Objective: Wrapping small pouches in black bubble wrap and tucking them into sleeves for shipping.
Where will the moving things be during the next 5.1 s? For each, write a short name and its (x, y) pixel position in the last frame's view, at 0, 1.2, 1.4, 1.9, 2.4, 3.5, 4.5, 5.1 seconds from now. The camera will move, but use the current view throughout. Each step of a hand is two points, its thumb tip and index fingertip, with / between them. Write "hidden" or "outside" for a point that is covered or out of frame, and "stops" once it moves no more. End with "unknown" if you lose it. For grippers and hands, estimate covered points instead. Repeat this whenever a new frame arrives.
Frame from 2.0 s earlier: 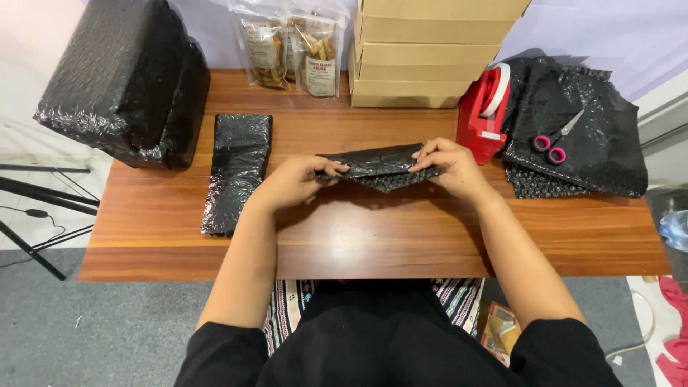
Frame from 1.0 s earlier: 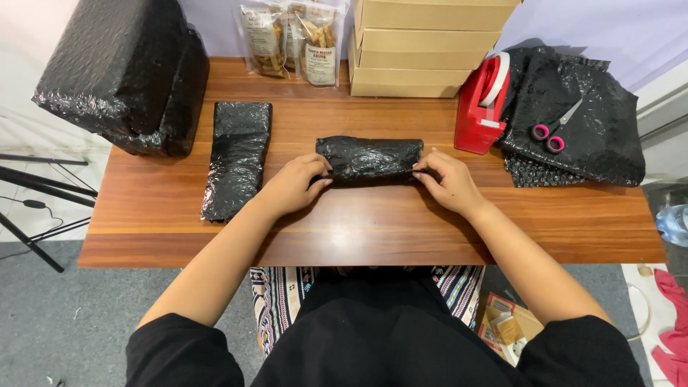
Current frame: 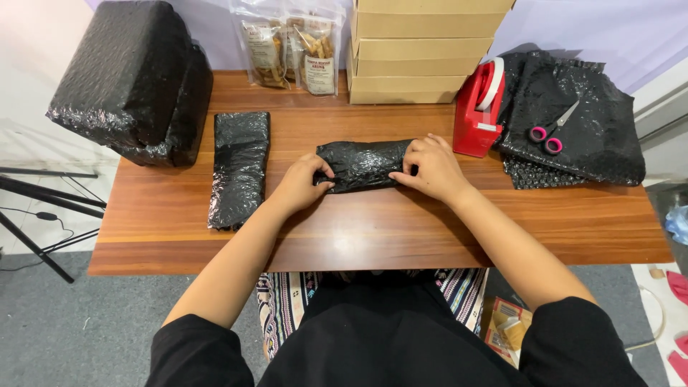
black bubble-wrapped pouch: (368, 166) (371, 161) (373, 159) (372, 158) (371, 156) (374, 158) (380, 140) (384, 149)
left hand: (329, 185)/(329, 177) (327, 173)/(323, 164) (294, 142)/(286, 133) (336, 188)/(335, 157) (345, 180)/(342, 172) (347, 175)/(344, 167) (346, 104)/(341, 111) (377, 134)/(385, 136)
right hand: (393, 175)/(409, 175) (392, 170)/(391, 141) (395, 166)/(394, 140) (395, 165)/(394, 141) (396, 166)/(400, 158) (350, 176)/(359, 131) (367, 130)/(389, 107) (381, 121)/(397, 115)

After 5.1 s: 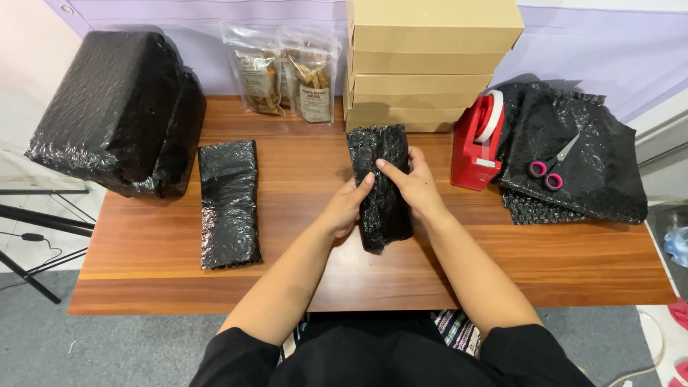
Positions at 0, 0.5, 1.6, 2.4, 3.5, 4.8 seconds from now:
strip of clear tape: hidden hidden hidden (492, 147) (488, 155) (456, 175)
left hand: (373, 173)/(383, 173) (377, 177)/(383, 175) (377, 187)/(382, 182) (366, 185)/(372, 180) stops
right hand: (378, 161)/(395, 152) (374, 163)/(394, 155) (386, 155)/(422, 129) (491, 153)/(493, 155) (491, 164)/(491, 169) (454, 173)/(455, 170)

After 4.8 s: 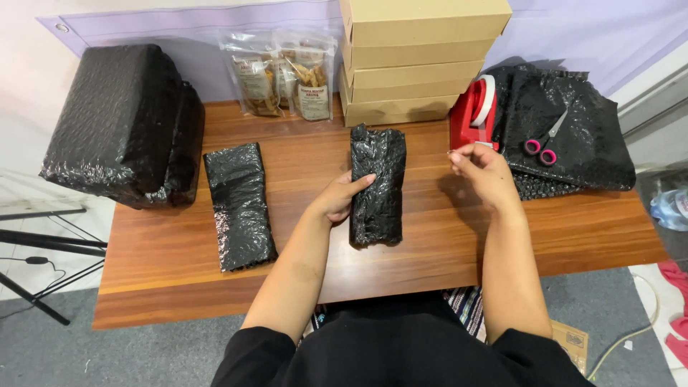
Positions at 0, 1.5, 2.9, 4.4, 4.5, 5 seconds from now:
black bubble-wrapped pouch: (377, 186) (373, 171) (372, 169) (364, 162) stops
strip of clear tape: (456, 157) (367, 131) (371, 133) (354, 130) stops
left hand: (374, 176)/(376, 171) (375, 164)/(375, 160) (373, 160)/(372, 156) (360, 150)/(360, 147) stops
right hand: (454, 155)/(454, 152) (367, 137)/(357, 103) (374, 138)/(376, 101) (367, 132)/(351, 138) (364, 134)/(347, 139) (367, 125)/(353, 128)

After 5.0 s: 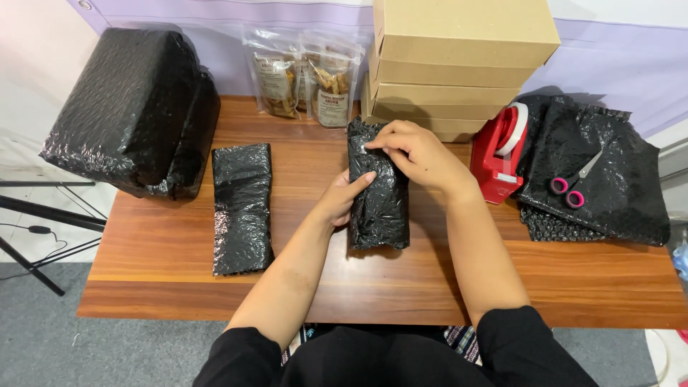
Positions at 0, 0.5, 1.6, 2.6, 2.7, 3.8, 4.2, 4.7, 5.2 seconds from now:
black bubble-wrapped pouch: (378, 186) (378, 185) (370, 174) (374, 160) (376, 160) (401, 162) (398, 161) (398, 162) (395, 155)
left hand: (374, 173)/(376, 169) (374, 171)/(375, 167) (371, 173)/(370, 165) (366, 167)/(366, 167) (368, 168)/(369, 168) (387, 199)/(391, 182) (382, 196)/(384, 177) (382, 203)/(383, 178) (379, 196)/(380, 176)
right hand: (385, 148)/(369, 149) (385, 153)/(365, 155) (361, 154)/(375, 119) (373, 163)/(406, 124) (375, 172)/(404, 135) (401, 166)/(425, 148) (416, 169)/(453, 158) unknown

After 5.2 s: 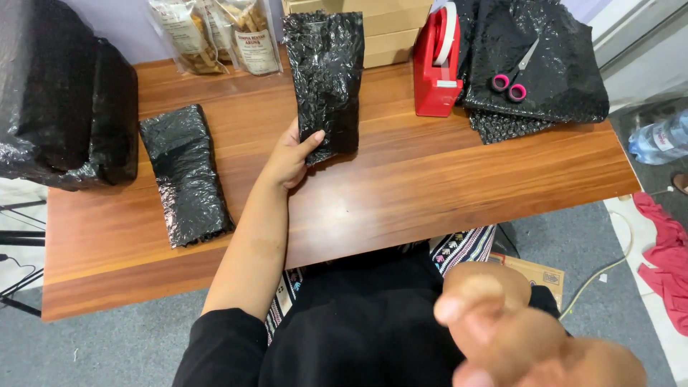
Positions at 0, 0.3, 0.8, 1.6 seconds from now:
right hand: outside (467, 111)/(467, 120) (452, 79)/(456, 83) (447, 76)/(446, 83)

